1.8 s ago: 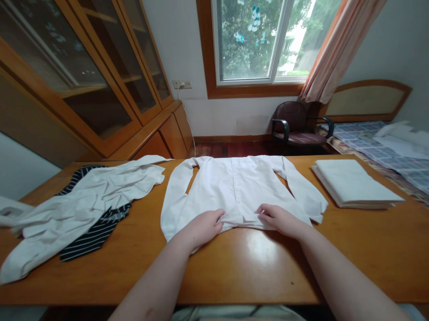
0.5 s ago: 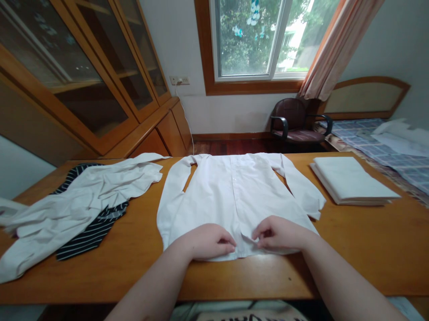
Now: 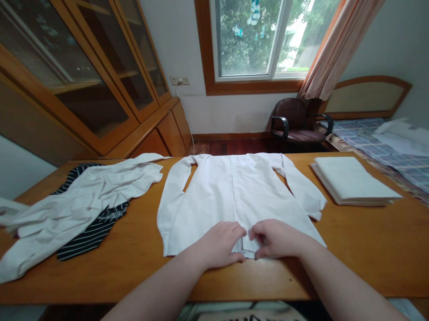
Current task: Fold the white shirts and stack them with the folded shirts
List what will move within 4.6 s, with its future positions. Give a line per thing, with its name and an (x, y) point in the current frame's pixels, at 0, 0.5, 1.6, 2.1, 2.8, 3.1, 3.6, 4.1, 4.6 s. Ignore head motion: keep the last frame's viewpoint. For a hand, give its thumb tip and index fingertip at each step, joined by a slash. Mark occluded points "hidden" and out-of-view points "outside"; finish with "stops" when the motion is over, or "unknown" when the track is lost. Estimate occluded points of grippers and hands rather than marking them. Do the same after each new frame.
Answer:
left hand: (244, 264)/(244, 240) (240, 259)/(246, 236) (243, 249)/(240, 252) (244, 270)/(240, 266) (241, 253)/(238, 255) (239, 256)/(236, 258) (241, 263)/(236, 266) (243, 256)/(243, 247) (235, 184)/(235, 173)
right hand: (259, 260)/(254, 243) (264, 237)/(262, 238) (262, 240)/(261, 242) (259, 249)/(254, 253) (257, 240)/(247, 236) (255, 220)/(251, 199) (252, 216)/(253, 193) (252, 222)/(252, 202) (252, 225)/(252, 205)

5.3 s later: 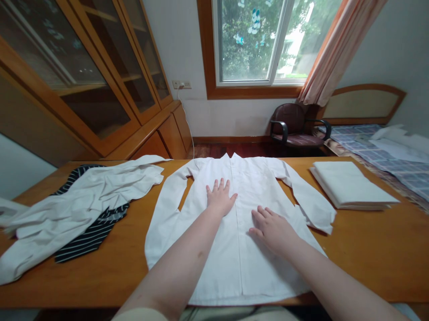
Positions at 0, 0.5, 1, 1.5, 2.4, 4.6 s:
white button-up collared shirt: (239, 211) (239, 217) (238, 223) (239, 227) (240, 234) (241, 234)
right hand: (250, 228)/(253, 213) (242, 184)/(248, 174) (239, 189)/(245, 176) unknown

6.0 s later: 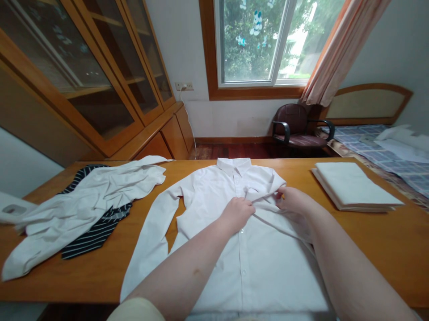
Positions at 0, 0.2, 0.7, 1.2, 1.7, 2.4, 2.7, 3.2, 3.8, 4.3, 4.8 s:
left hand: (251, 213)/(253, 215) (248, 211)/(253, 213) (244, 198)/(238, 198) (238, 197)/(243, 195) (239, 199)/(244, 200) (239, 222)/(243, 217) (244, 223)/(244, 222) (237, 204)/(239, 199) (231, 199)/(228, 201) (233, 204)/(230, 199) (230, 191)/(229, 192)
right hand: (280, 205)/(276, 199) (278, 208)/(275, 200) (278, 200)/(272, 198) (284, 199)/(283, 197) (288, 198)/(287, 198) (275, 187)/(279, 192) (270, 189)/(271, 181) (269, 192)/(270, 183) (278, 188)/(282, 193) (275, 192)/(281, 199) (274, 188)/(281, 194)

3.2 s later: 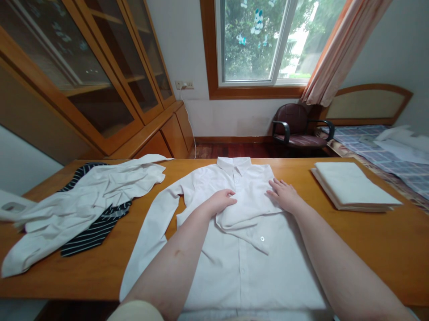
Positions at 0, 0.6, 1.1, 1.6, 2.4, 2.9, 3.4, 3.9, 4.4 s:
white button-up collared shirt: (241, 233) (240, 232) (241, 233) (240, 229) (240, 225) stops
left hand: (236, 203)/(238, 198) (230, 198)/(227, 200) (232, 203)/(229, 198) (229, 190)/(228, 191) (224, 177)/(225, 177) (252, 238)/(261, 221) (241, 224)/(244, 226) (221, 216)/(215, 219) (209, 218)/(208, 216)
right hand: (267, 191)/(269, 182) (277, 187)/(281, 193) (274, 191)/(280, 198) (273, 187)/(279, 194) (271, 182)/(267, 177) (261, 189)/(263, 179) stops

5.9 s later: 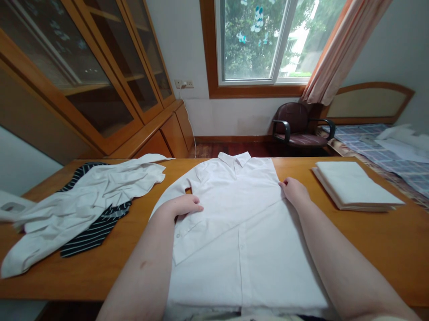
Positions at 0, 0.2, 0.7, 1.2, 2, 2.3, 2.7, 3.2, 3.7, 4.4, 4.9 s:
left hand: (201, 211)/(195, 211) (197, 216)/(191, 212) (197, 215)/(190, 213) (191, 218)/(188, 212) (188, 209)/(182, 212) (179, 231)/(172, 234) (181, 229)/(178, 223) (176, 231)/(176, 232) (168, 232)/(171, 239) (169, 237)/(170, 248) (172, 238)/(169, 246)
right hand: (280, 182)/(282, 186) (280, 181)/(282, 186) (279, 182)/(284, 188) (263, 190)/(266, 178) stops

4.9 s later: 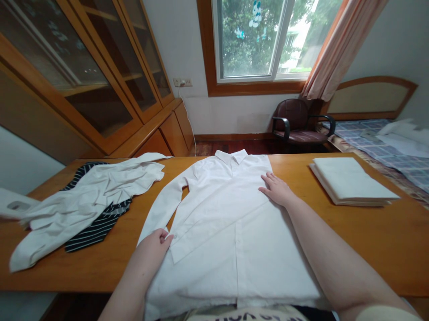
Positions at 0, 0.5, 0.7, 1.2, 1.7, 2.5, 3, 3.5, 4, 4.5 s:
left hand: (171, 234)/(168, 241) (174, 231)/(173, 228) (177, 230)/(177, 221) (180, 232)/(182, 225) (182, 232)/(183, 226) (183, 232)/(184, 224) (182, 232)/(184, 225) (178, 237)/(183, 224) stops
right hand: (260, 186)/(263, 176) (263, 182)/(268, 173) (267, 181)/(271, 175) (257, 174)/(263, 166) (259, 167)/(264, 159) (274, 175)/(279, 179) (278, 175)/(282, 181) (282, 180)/(284, 184) (282, 190)/(290, 188) (280, 181)/(284, 187)

